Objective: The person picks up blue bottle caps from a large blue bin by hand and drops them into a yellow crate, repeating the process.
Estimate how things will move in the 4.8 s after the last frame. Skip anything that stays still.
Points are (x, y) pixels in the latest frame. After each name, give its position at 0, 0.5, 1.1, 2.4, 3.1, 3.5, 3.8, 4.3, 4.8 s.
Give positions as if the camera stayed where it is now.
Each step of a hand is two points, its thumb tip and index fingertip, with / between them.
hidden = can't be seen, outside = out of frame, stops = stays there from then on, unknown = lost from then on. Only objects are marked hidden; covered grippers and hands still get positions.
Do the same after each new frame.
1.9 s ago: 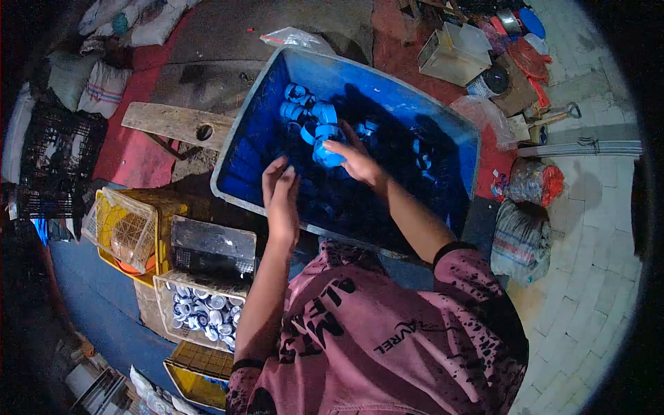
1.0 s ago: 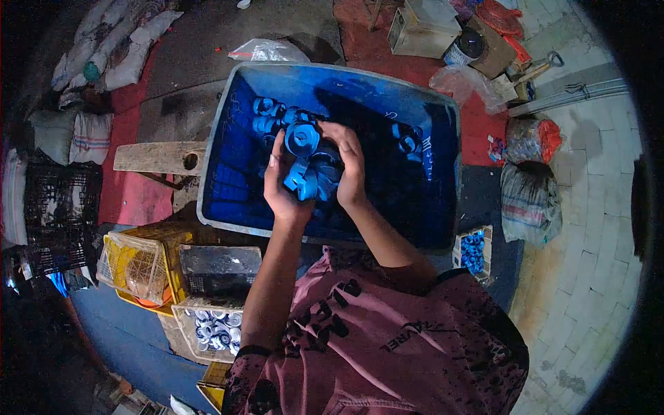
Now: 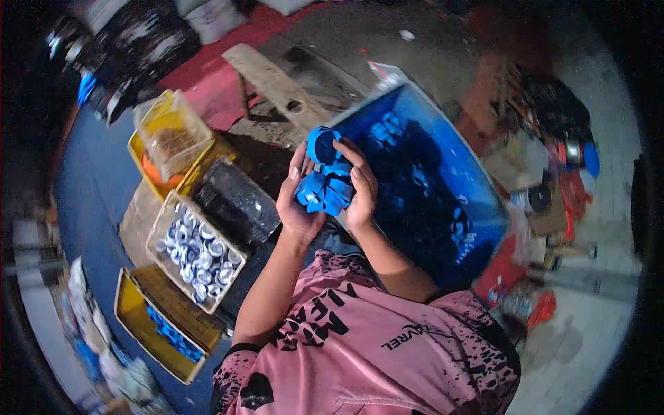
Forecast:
handful of blue bottle caps: (325, 174) (169, 333) (173, 384) (152, 366) hidden hidden hidden hidden hidden
left hand: (293, 172)/(310, 142) (156, 345)/(152, 317) (170, 392)/(162, 379) (146, 366)/(149, 363) (152, 376)/(164, 365) (166, 371)/(172, 363) (179, 363)/(184, 360) (229, 318)/(235, 320) (304, 259)/(311, 256)
right hand: (356, 170)/(337, 144) (166, 322)/(155, 310) (162, 380)/(158, 374) (135, 354)/(144, 345) (140, 359)/(149, 353) (169, 360)/(176, 355) (199, 359)/(201, 356) (280, 332)/(279, 325) (404, 300)/(403, 291)

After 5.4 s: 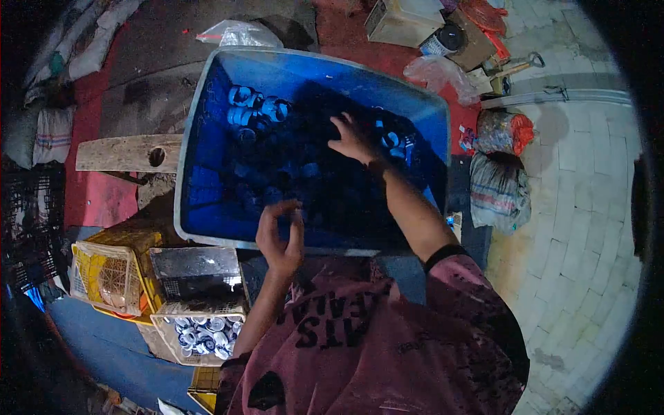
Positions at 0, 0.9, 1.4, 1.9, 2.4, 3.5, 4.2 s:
handful of blue bottle caps: hidden hidden hidden hidden (331, 139) (310, 163) (289, 180)
left hand: (293, 214)/(293, 205) (291, 207)/(294, 200) (292, 206)/(295, 200) (292, 204)/(294, 198) (282, 160)/(284, 147) (273, 159)/(287, 134) (249, 174)/(275, 148)
right hand: (329, 140)/(333, 118) (320, 140)/(322, 122) (324, 149)/(326, 131) (325, 159)/(327, 141) (328, 162)/(327, 131) (310, 208)/(318, 142) (334, 147)/(335, 140)

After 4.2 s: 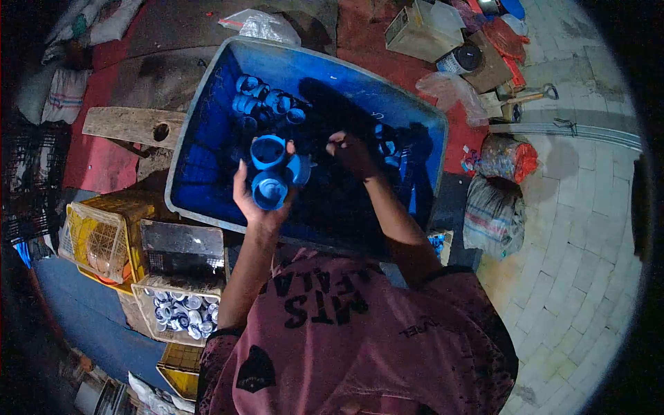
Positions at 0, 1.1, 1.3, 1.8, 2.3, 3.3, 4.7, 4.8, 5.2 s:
handful of blue bottle caps: (274, 171) (241, 181) (240, 179) (255, 180) (287, 262) (274, 406) (229, 414) stops
small handful of blue bottle caps: hidden hidden (320, 150) (320, 150) (328, 239) (259, 387) (214, 414) hidden hidden
left hand: (237, 160)/(266, 139) (205, 172)/(224, 148) (206, 169)/(228, 147) (222, 168)/(247, 142) (255, 266)/(266, 237) outside/(258, 405) outside/(222, 412) stops
right hand: (328, 147)/(331, 140) (314, 165)/(322, 151) (313, 155)/(319, 142) (343, 141)/(316, 123) (352, 222)/(328, 210) (253, 387)/(248, 384) outside/(218, 411) outside/(220, 413) outside/(216, 413)

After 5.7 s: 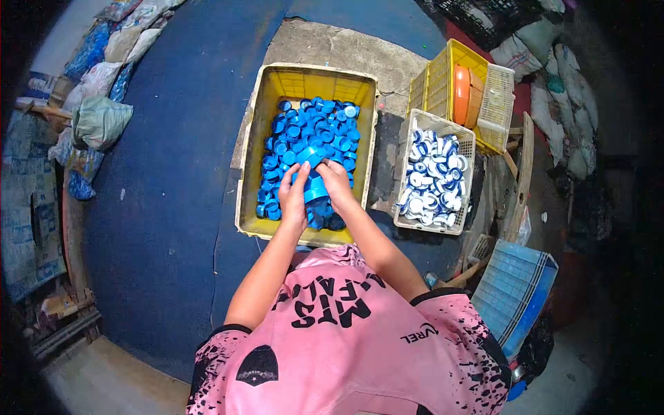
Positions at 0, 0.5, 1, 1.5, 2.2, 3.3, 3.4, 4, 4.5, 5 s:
left hand: (305, 166)/(303, 165) (276, 169)/(288, 167) (287, 201)/(290, 203) (393, 221)/(396, 223) (507, 295)/(503, 296) (534, 315)/(534, 315) (533, 315)/(532, 315) (532, 315)/(532, 314) (534, 317)/(533, 316) (537, 309)/(534, 306)
right hand: (315, 163)/(309, 162) (327, 164)/(324, 163) (346, 201)/(340, 197) (432, 251)/(429, 247) (501, 344)/(500, 341) (491, 324)/(494, 326) (493, 325)/(496, 327) (487, 324)/(487, 326) (492, 326)/(493, 326) (515, 324)/(514, 323)

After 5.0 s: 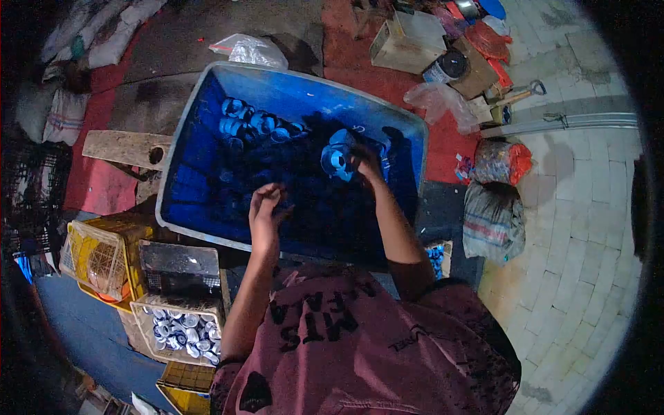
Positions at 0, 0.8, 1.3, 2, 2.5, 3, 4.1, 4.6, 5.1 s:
handful of blue bottle caps: (338, 157) (299, 177) (309, 171) (315, 196) (260, 290) (213, 408) outside stops
left hand: (273, 193)/(273, 184) (258, 166)/(289, 145) (274, 163)/(302, 143) (277, 205)/(296, 173) (232, 317)/(235, 273) outside/(198, 403) outside stops
right hand: (344, 157)/(346, 145) (315, 173)/(313, 156) (322, 158)/(320, 162) (320, 205)/(322, 180) (272, 298)/(263, 272) (216, 410)/(209, 397) outside outside outside

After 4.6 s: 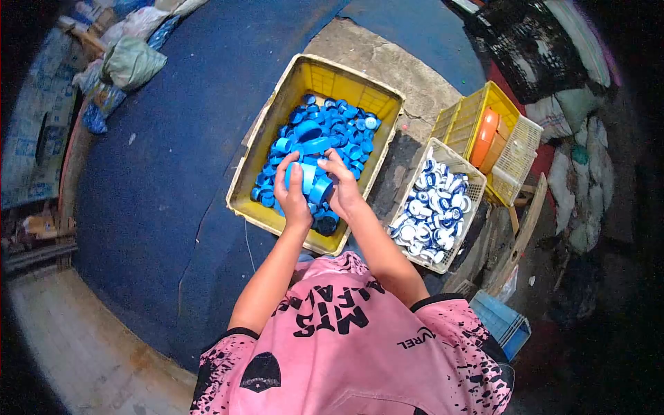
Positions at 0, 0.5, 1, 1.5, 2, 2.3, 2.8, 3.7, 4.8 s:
left hand: (294, 165)/(296, 154) (264, 151)/(281, 149) (270, 162)/(274, 146) (256, 183)/(263, 174) (363, 219)/(364, 214) (446, 281)/(444, 279) (482, 348)/(481, 348) (503, 360)/(507, 362) (503, 359)/(505, 360)
right hand: (318, 163)/(317, 151) (309, 168)/(314, 146) (327, 173)/(332, 160) (359, 224)/(362, 213) (422, 295)/(421, 291) (450, 345)/(451, 343) (470, 389)/(471, 387) (499, 333)/(498, 335) (485, 329)/(490, 327)

